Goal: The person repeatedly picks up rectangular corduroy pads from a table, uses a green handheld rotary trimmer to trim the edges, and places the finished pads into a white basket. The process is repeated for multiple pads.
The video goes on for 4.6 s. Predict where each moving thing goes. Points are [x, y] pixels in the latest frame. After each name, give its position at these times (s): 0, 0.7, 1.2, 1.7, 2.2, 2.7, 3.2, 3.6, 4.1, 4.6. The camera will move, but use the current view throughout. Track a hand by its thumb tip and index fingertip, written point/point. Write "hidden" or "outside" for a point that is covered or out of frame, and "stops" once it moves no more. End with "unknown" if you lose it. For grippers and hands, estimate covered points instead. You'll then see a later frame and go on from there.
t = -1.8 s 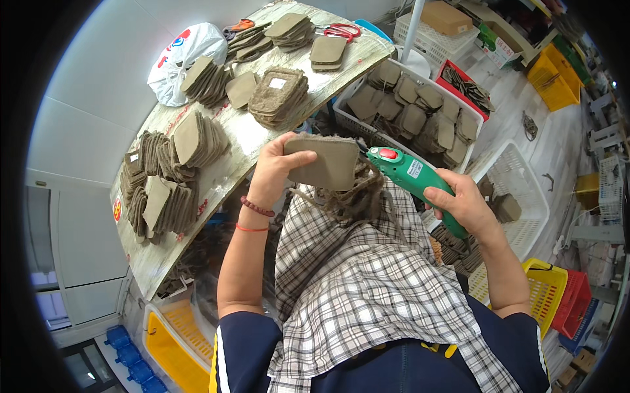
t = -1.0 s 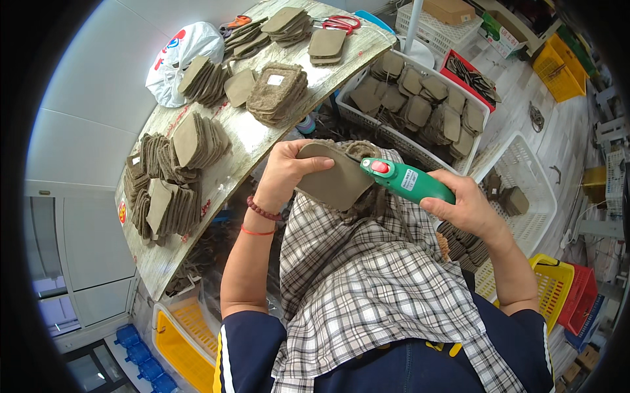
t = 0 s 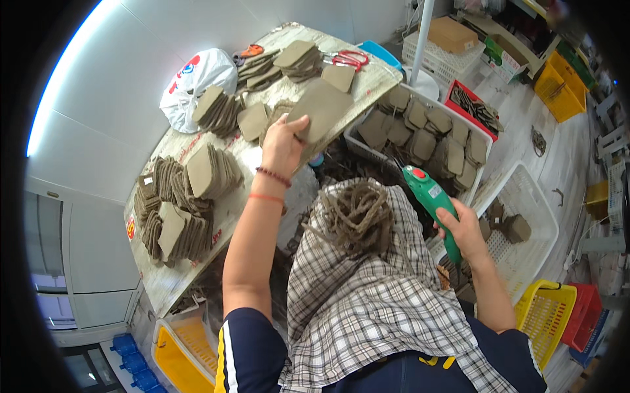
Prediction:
green handheld electric trimmer: [433, 199] [428, 200] [409, 198] [413, 203] [424, 190] [437, 206] [423, 217] [429, 219] [416, 226] [394, 219]
brown rectangular corduroy pad: [319, 110] [335, 77] stops
brown rectangular corduroy pad: [291, 123] [293, 117] [264, 122] [326, 135] [360, 158] [358, 186] [367, 211] [350, 215] [344, 223] [353, 237]
left hand: [307, 116]/[309, 112] [295, 136]/[284, 118] [265, 133]/[259, 120] [330, 145]/[320, 132] [364, 173]/[355, 155] [348, 192]/[348, 169] [358, 216]/[361, 189] [338, 206]/[336, 189] [338, 204]/[334, 197] [355, 222]/[355, 203]
right hand: [439, 210]/[437, 213] [433, 211]/[432, 213] [411, 216]/[416, 204] [413, 226]/[418, 212] [425, 211]/[429, 196] [445, 233]/[449, 212] [429, 241]/[437, 218] [437, 240]/[437, 227] [428, 248]/[426, 231] [407, 239]/[407, 224]

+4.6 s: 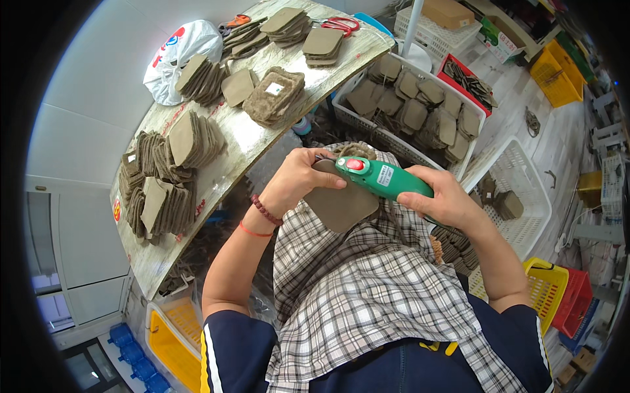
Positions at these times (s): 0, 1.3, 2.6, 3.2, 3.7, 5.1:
green handheld electric trimmer: [385, 179] [417, 170] [405, 154] [426, 175] [408, 175] [388, 173]
brown rectangular corduroy pad: [341, 197] [324, 37] stops
brown rectangular corduroy pad: [274, 93] [279, 86] [334, 120] [339, 151] [348, 178] [339, 194]
left hand: [343, 183]/[343, 163] [267, 100]/[271, 82] [343, 131]/[334, 115] [331, 157]/[334, 131] [343, 181]/[349, 154] [345, 182]/[347, 166]
right hand: [400, 199]/[399, 185] [420, 183]/[420, 180] [407, 177]/[411, 169] [437, 201]/[440, 176] [415, 199]/[420, 181] [404, 193]/[403, 180]

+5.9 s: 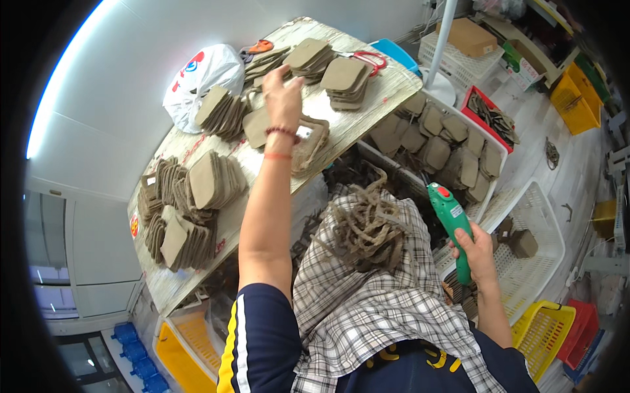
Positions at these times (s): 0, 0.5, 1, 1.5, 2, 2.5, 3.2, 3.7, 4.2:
green handheld electric trimmer: [452, 217] [437, 225] [411, 227] [420, 234] [435, 224] [445, 249] [428, 245] [426, 250] [416, 257]
brown rectangular corduroy pad: [307, 140] [303, 133] [296, 159] [334, 170] [366, 198] [362, 224] [360, 246] [336, 245] [348, 257]
left hand: [301, 79]/[288, 68] [304, 154]/[299, 130] [297, 162]/[291, 148] [339, 173]/[329, 156] [373, 205]/[368, 181] [354, 226]/[356, 191] [352, 246]/[360, 213] [328, 227]/[327, 217] [346, 241]/[348, 227]
right hand: [458, 229]/[453, 231] [443, 239]/[440, 235] [411, 251]/[420, 231] [420, 260]/[426, 240] [433, 252]/[438, 230] [451, 279]/[458, 248] [436, 268]/[435, 253] [436, 273]/[434, 257] [427, 281]/[427, 260]

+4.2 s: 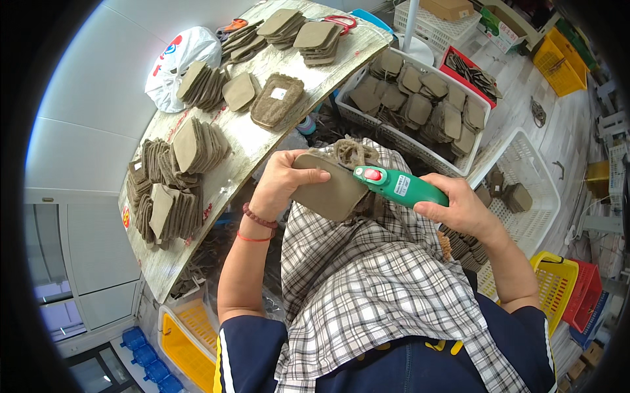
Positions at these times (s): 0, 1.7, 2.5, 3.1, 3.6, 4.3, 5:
green handheld electric trimmer: [402, 188] [429, 135] [427, 147] [391, 153] [403, 157] [419, 150] [409, 173]
brown rectangular corduroy pad: [329, 187] [322, 93] [303, 37] stops
brown rectangular corduroy pad: [277, 99] [277, 99] [279, 95] [280, 96] [318, 103] [345, 139] [348, 169]
left hand: [328, 177]/[329, 164] [303, 91]/[306, 85] [286, 120]/[272, 101] [284, 107]/[275, 95] [325, 115]/[319, 101] [346, 152]/[345, 132] [340, 179]/[343, 145]
right hand: [416, 210]/[414, 192] [433, 150]/[430, 149] [430, 158]/[428, 160] [395, 175]/[402, 162] [406, 180]/[411, 167] [425, 174]/[425, 160] [418, 199]/[425, 176]

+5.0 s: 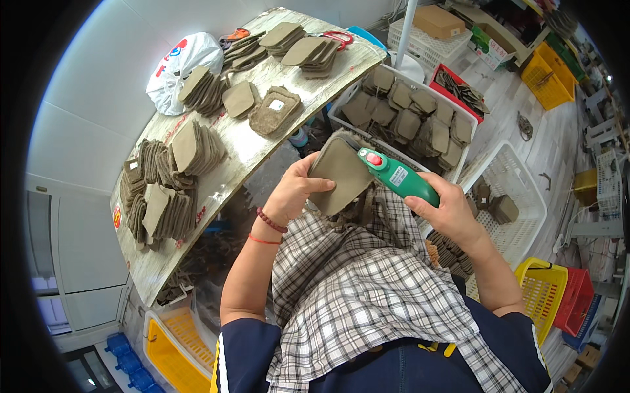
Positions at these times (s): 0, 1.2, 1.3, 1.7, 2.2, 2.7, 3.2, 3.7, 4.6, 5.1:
green handheld electric trimmer: [399, 179] [389, 192] [388, 191] [386, 176] [382, 179] [396, 138] [419, 151] [405, 166] [385, 172] [397, 158]
brown rectangular corduroy pad: [341, 175] [331, 195] [334, 199] [325, 188] [315, 180] [302, 95] [304, 45] stops
brown rectangular corduroy pad: [275, 110] [275, 110] [275, 110] [275, 110] [275, 110] [275, 110] [275, 110] [278, 104] [301, 114] [334, 137]
left hand: [333, 184]/[336, 154] [328, 183]/[327, 174] [332, 187]/[332, 178] [322, 174]/[322, 170] [310, 164]/[310, 160] [290, 88]/[292, 87] [275, 92]/[263, 82] [276, 122]/[273, 105] [302, 122]/[297, 113] [337, 144]/[331, 132]
right hand: [407, 202]/[413, 182] [403, 212]/[403, 197] [400, 211]/[401, 195] [398, 196]/[398, 186] [394, 198]/[396, 179] [402, 147]/[401, 152] [423, 158]/[421, 163] [408, 175]/[409, 177] [387, 193]/[393, 182] [397, 178]/[402, 169]

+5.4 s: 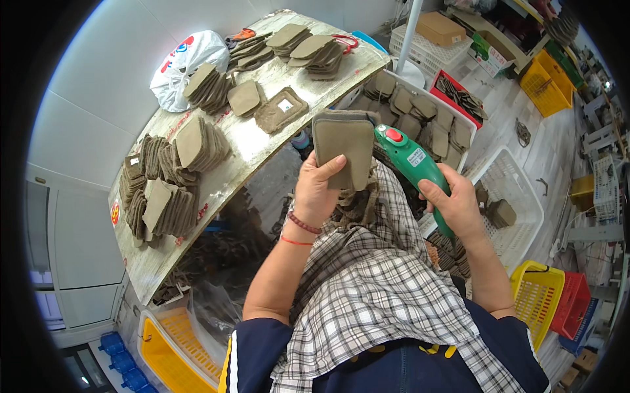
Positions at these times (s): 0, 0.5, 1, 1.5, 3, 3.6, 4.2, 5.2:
green handheld electric trimmer: [414, 165] [408, 186] [405, 186] [398, 194] [384, 168] [407, 168] stops
brown rectangular corduroy pad: [345, 149] [346, 176] [333, 185] [322, 195] [321, 172] [239, 97] stops
brown rectangular corduroy pad: [282, 110] [282, 110] [282, 110] [282, 110] [282, 110] [282, 110] [276, 99] [339, 130]
left hand: [343, 157]/[340, 139] [340, 179]/[342, 158] [324, 182]/[320, 169] [321, 184]/[318, 175] [311, 160]/[312, 155] [282, 121]/[268, 101] [270, 111]/[273, 95] [346, 136]/[336, 119]
right hand: [420, 183]/[421, 176] [416, 208]/[422, 188] [414, 203]/[412, 196] [411, 211]/[408, 200] [393, 184]/[393, 180] [414, 177]/[413, 180] [404, 185]/[404, 181] [407, 188]/[410, 180]

